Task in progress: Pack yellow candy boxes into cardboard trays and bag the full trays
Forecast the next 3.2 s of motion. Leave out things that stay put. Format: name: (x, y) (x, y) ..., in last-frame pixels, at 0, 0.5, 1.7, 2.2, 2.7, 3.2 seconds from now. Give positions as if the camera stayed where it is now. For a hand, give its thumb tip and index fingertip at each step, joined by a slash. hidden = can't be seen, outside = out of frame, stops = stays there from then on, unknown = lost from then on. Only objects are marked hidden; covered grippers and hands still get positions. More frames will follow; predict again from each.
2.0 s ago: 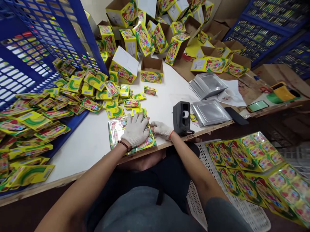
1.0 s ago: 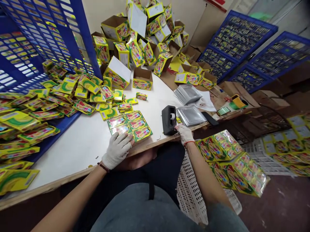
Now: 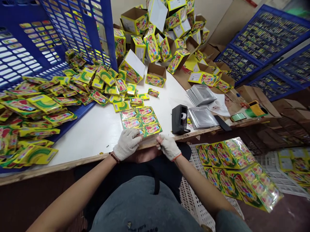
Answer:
plastic-wrapped full candy tray: (141, 122) (141, 122) (147, 114) stops
left hand: (137, 141)/(142, 139) (145, 141)/(145, 139) (148, 131)/(150, 131) (146, 131)/(150, 130) (146, 130)/(149, 130) (149, 130)/(149, 131)
right hand: (158, 137)/(160, 141) (145, 139)/(149, 142) (168, 131)/(164, 124) (187, 125)/(186, 128) (186, 123)/(185, 126) (186, 133)/(184, 136)

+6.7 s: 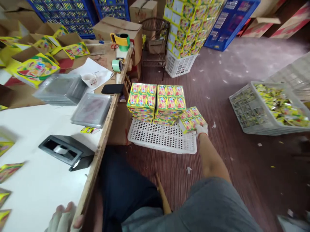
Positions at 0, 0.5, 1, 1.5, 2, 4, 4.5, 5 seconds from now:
open yellow cardboard tray: outside outside outside outside outside (25, 216) (38, 215) (52, 215)

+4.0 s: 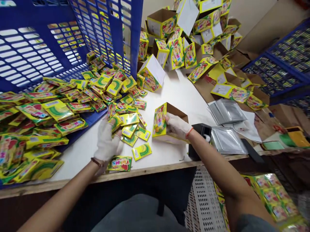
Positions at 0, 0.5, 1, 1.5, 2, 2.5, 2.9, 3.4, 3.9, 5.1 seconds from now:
open yellow cardboard tray: (170, 122) (166, 127) (165, 134) (163, 141) (160, 146) (160, 148) stops
small yellow candy box: hidden hidden (127, 146) (120, 136) (144, 141) (157, 147) (147, 161) stops
small yellow candy box: hidden hidden hidden (121, 122) (121, 122) (121, 122) (121, 122) (127, 135) (149, 144) (146, 149)
small yellow candy box: (120, 164) (106, 148) (89, 141) stops
left hand: (119, 131)/(115, 122) (130, 147)/(135, 144) (128, 155)/(131, 140) (107, 129)/(123, 127) (137, 136)/(140, 136) (139, 146)/(137, 139) (135, 140)/(133, 134) (123, 142)/(124, 140) (128, 134)/(122, 119) (140, 141)/(138, 128)
right hand: (161, 120)/(159, 119) (148, 117)/(151, 115) unknown

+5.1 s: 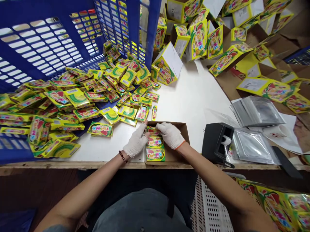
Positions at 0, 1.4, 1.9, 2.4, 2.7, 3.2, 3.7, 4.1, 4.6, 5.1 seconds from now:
small yellow candy box: (129, 121) (129, 121) (129, 121) (129, 119) (155, 126) (171, 142) (170, 149) (171, 142) stops
small yellow candy box: (110, 115) (110, 115) (110, 115) (110, 115) (110, 115) (107, 113) (117, 121) (147, 131) (173, 130) (170, 131)
left hand: (149, 133)/(149, 121) (152, 163)/(150, 163) (151, 165)/(150, 163) (126, 123)/(128, 116) (152, 134)/(151, 128) (123, 125)/(125, 118) (125, 128)/(117, 116) (138, 120)/(159, 124) (162, 145)/(160, 141) (157, 166)/(155, 166)
right hand: (160, 131)/(156, 128) (172, 152)/(168, 149) (169, 154)/(166, 149) (168, 148)/(166, 149) (160, 129)/(155, 126) (172, 144)/(169, 139) (172, 143)/(168, 144) (166, 126)/(162, 124) (176, 127)/(172, 126) (171, 130)/(169, 129)

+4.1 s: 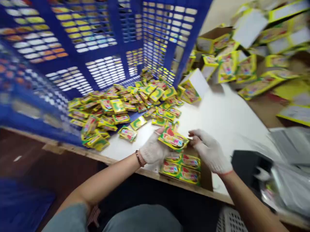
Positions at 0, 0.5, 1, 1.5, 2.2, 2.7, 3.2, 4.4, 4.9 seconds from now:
open yellow cardboard tray: (186, 163) (189, 158) (187, 156) (189, 157) (189, 157) (189, 157) (189, 155) (188, 159) (188, 159)
small yellow candy box: (173, 139) (198, 146) (193, 147) (192, 149) stops
left hand: (167, 127)/(184, 136) (185, 157)/(183, 153) (175, 179)/(173, 178) (133, 137)/(136, 132) (183, 169)/(185, 157) (181, 169)/(184, 159) (193, 161)/(198, 152) (186, 161)/(189, 152) (180, 154)/(181, 143)
right hand: (192, 139)/(186, 137) (200, 143)/(196, 141) (194, 145)/(191, 145) (191, 148)/(190, 147) (196, 148)/(190, 145) (207, 142)/(199, 138) (207, 147)/(200, 141) (210, 144)/(206, 136) (195, 152)/(192, 145)

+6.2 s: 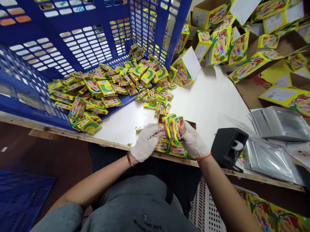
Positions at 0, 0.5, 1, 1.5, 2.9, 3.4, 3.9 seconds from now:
small yellow candy box: (178, 128) (160, 145) stops
small yellow candy box: (168, 126) (161, 134) stops
small yellow candy box: (140, 130) (140, 130) (143, 122) (171, 119) hidden hidden hidden
small yellow candy box: hidden hidden hidden hidden (164, 109) (161, 123) (162, 123)
left hand: (161, 132)/(165, 131) (153, 134)/(155, 125) (141, 126)/(139, 122) (161, 124)/(160, 121) (165, 108)/(159, 103) (158, 118)/(161, 113) (159, 116)/(160, 117)
right hand: (179, 126)/(172, 123) (160, 140)/(158, 137) (164, 145)/(159, 145) (174, 122)/(170, 119) (168, 114)/(170, 110) (165, 123)/(162, 121) (164, 128)/(161, 123)

